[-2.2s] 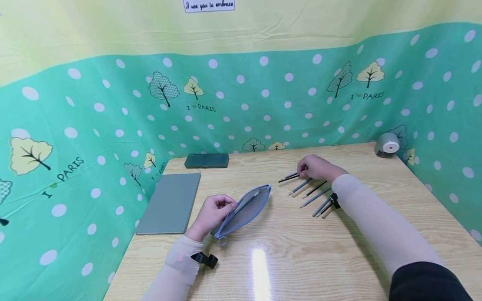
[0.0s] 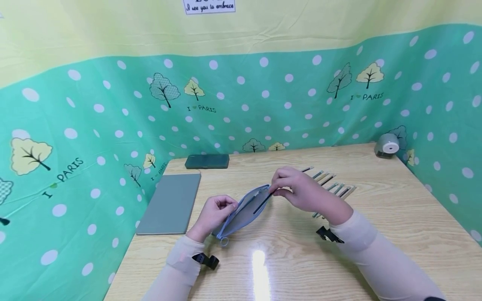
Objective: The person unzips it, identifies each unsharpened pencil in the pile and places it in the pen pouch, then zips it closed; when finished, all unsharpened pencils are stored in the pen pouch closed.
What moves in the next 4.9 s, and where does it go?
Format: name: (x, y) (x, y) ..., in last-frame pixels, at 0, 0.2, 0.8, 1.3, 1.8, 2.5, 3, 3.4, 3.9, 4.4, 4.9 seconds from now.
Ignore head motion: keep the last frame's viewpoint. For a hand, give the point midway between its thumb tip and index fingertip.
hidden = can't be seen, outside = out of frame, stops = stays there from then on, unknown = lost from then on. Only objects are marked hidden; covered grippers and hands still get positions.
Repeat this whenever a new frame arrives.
black unsharpened pencil: (265, 201) (263, 204) (256, 215) (254, 216) (246, 220) (244, 217) (244, 213) (245, 211) hidden hidden hidden
right hand: (271, 196) (267, 200) (257, 211) (253, 215) (252, 213) (253, 211) (256, 208) (261, 202) (274, 187) (285, 177) (295, 172)

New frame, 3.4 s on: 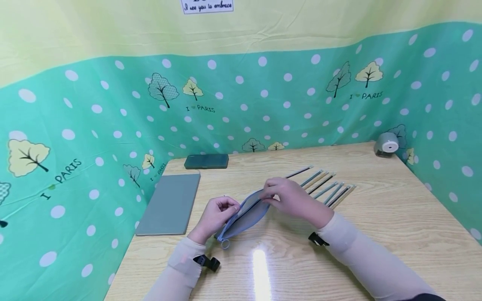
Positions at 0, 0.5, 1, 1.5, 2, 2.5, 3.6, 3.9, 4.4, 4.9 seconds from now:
right hand: (260, 203) (273, 187) (285, 176) (294, 172) (302, 169) (306, 173) (312, 183) (312, 184) (312, 184) (309, 178)

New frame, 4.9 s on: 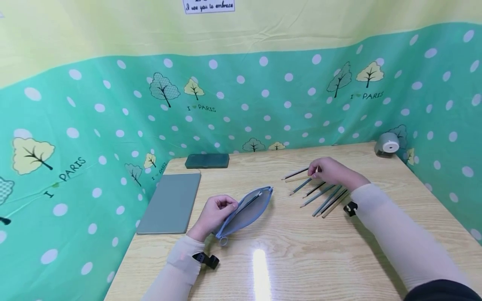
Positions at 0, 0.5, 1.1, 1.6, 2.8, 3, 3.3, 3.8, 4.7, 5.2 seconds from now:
yellow unsharpened pencil: (309, 181) (296, 176) (284, 181) (275, 190) (264, 205) (263, 207) (262, 209) (259, 211) (252, 214) (244, 222)
right hand: (310, 177) (301, 177) (288, 181) (281, 188) (266, 203) (264, 205) (263, 208) (261, 209) (255, 208) (251, 212)

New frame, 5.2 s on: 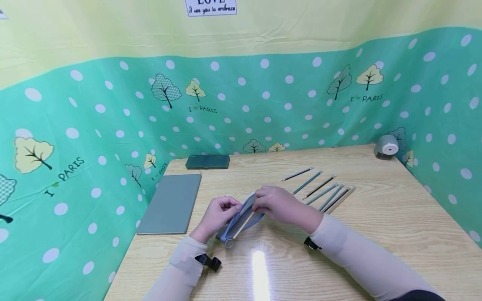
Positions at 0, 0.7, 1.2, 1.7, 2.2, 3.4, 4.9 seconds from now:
yellow unsharpened pencil: (246, 222) (243, 221) (243, 217) (245, 213) stops
right hand: (252, 213) (251, 213) (253, 211) (257, 209) (271, 200) (304, 181) (325, 196)

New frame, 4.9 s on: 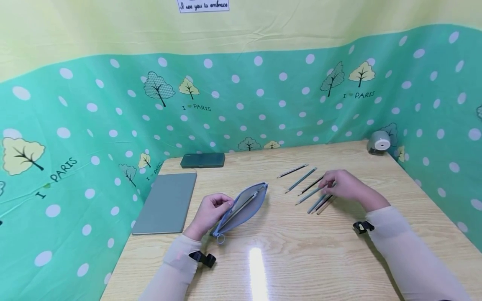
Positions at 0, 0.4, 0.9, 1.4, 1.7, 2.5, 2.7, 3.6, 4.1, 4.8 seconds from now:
blue unsharpened pencil: (321, 199) (321, 198) (322, 198) (322, 196) (321, 194) (321, 194) (321, 194) (314, 184) (310, 179) (295, 183)
right hand: (320, 192) (320, 197) (321, 197) (320, 197) (320, 197) (321, 196) (320, 195) (316, 185) (310, 182) (294, 186)

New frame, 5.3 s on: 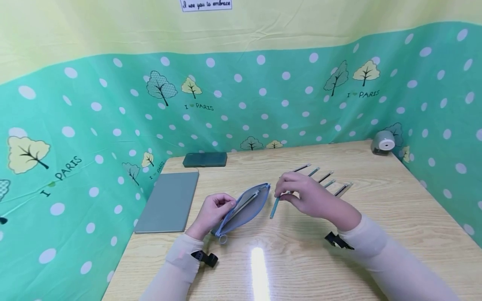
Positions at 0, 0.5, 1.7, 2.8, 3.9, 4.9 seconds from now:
blue unsharpened pencil: (277, 201) (264, 205) (242, 217) (241, 217) (244, 208) (245, 207)
right hand: (277, 200) (260, 209) (245, 213) (245, 212) (257, 208) (309, 192)

